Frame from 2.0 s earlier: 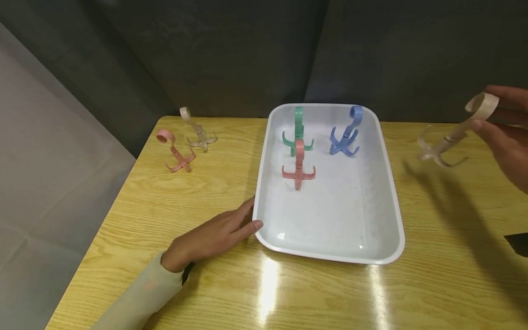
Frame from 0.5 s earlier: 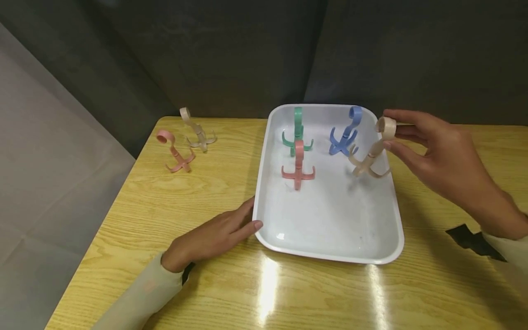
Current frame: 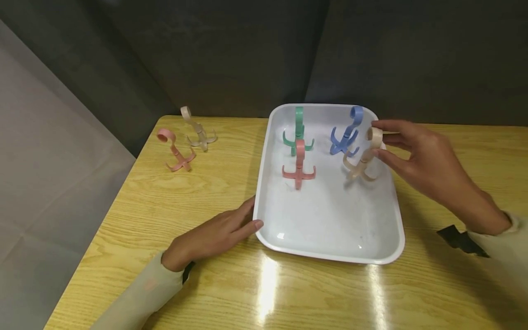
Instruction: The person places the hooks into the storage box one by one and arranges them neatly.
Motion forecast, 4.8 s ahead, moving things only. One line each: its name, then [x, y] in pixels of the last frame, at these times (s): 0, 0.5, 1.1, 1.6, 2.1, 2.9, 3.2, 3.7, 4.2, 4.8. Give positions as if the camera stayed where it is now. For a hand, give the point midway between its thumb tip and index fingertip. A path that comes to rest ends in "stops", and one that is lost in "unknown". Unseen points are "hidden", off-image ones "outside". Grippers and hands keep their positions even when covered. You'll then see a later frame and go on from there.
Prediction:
beige plastic hook: [365, 159] [357, 164] [354, 167] stops
right hand: [377, 142] [369, 147] [365, 151] [365, 153] [367, 153] [391, 170] [395, 185] [387, 195] stops

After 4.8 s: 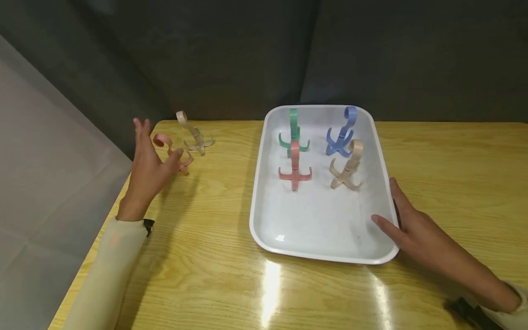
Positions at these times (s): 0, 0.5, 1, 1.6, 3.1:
pink plastic hook: [172, 153] [172, 153] [175, 158] [174, 157] [216, 167]
left hand: [177, 136] [169, 134] [173, 137] [173, 138] [215, 139]

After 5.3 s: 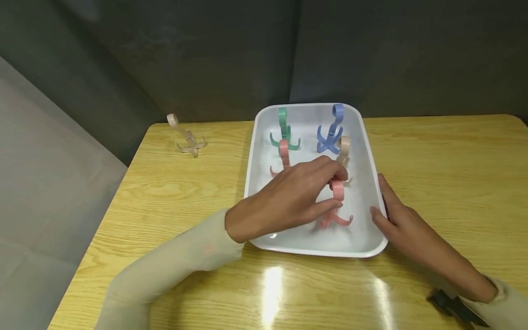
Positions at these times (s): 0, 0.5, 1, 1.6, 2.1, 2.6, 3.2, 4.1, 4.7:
pink plastic hook: [333, 208] [339, 209] [344, 213] [342, 214] [344, 214] [347, 213] [348, 211] [345, 214] [345, 214]
left hand: [348, 192] [355, 192] [360, 196] [361, 197] [365, 195] [369, 204] [371, 208] [370, 201] [326, 182]

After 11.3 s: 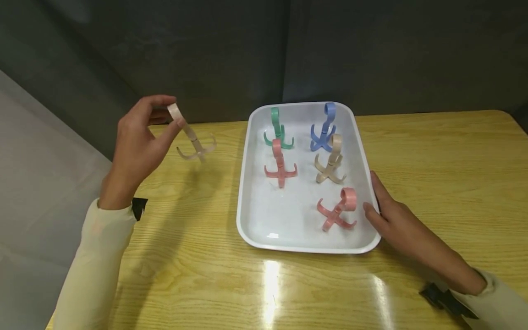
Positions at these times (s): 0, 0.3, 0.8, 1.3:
beige plastic hook: hidden [199, 146] [226, 164] [246, 174]

